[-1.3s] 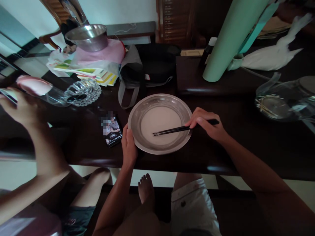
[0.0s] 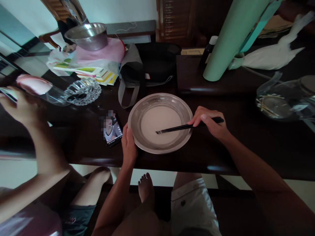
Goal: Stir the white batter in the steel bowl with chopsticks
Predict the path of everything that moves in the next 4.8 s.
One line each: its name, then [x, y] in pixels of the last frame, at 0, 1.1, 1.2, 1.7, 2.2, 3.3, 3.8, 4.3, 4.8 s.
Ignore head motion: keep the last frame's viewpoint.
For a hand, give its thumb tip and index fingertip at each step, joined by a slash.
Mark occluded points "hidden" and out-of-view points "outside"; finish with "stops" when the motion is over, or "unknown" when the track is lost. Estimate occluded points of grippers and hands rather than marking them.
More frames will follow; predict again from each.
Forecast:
pair of black chopsticks: [189, 126] [184, 127] [183, 124] [188, 127] [183, 123] [186, 123] [184, 128] [185, 122] [187, 127]
right hand: [199, 115]/[192, 128] [195, 120]/[189, 130] [193, 121]/[188, 129] [197, 116]/[190, 129] [192, 121]/[188, 128] [196, 118]/[190, 127] stops

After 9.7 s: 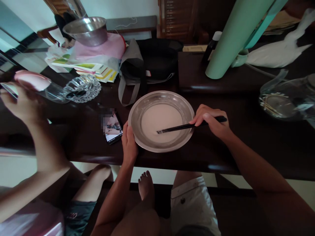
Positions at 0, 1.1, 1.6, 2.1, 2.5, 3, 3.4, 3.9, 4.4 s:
pair of black chopsticks: [191, 125] [189, 126] [185, 121] [192, 123] [190, 125] [184, 124] [186, 121] [192, 124] [183, 124]
right hand: [201, 114]/[193, 128] [200, 116]/[192, 128] [195, 119]/[189, 126] [202, 113]/[193, 126] [201, 114]/[193, 127] [194, 121]/[189, 128] [196, 118]/[189, 126] [202, 113]/[194, 125] [195, 120]/[189, 127]

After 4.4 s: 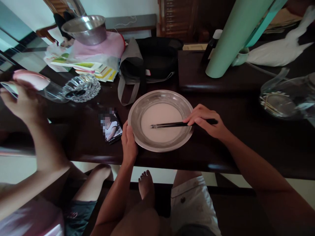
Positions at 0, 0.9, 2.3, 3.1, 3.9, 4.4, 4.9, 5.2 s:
pair of black chopsticks: [184, 124] [192, 123] [192, 121] [190, 125] [183, 124] [190, 121] [187, 126] [191, 125]
right hand: [195, 119]/[189, 127] [201, 113]/[193, 126] [202, 112]/[193, 124] [200, 114]/[193, 126] [195, 119]/[189, 127] [199, 115]/[192, 125] [198, 116]/[192, 128] [202, 114]/[193, 128]

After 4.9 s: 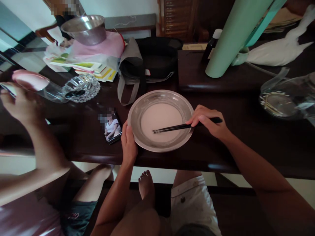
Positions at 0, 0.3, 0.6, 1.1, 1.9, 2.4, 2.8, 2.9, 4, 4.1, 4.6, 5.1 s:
pair of black chopsticks: [187, 126] [190, 125] [192, 123] [185, 126] [183, 122] [191, 120] [191, 123] [186, 124] [185, 125] [184, 121] [191, 123] [184, 125]

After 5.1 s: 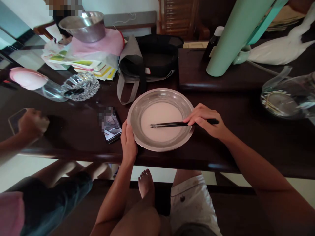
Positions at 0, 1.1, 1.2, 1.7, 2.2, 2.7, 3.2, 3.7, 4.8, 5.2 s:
pair of black chopsticks: [184, 124] [184, 123] [189, 121] [187, 125] [185, 121] [192, 122] [184, 123] [190, 120] [191, 123] [190, 124]
right hand: [195, 118]/[189, 127] [196, 119]/[190, 127] [199, 115]/[191, 125] [198, 116]/[191, 127] [195, 119]/[189, 127] [202, 113]/[193, 126] [196, 119]/[190, 128] [199, 115]/[191, 125] stops

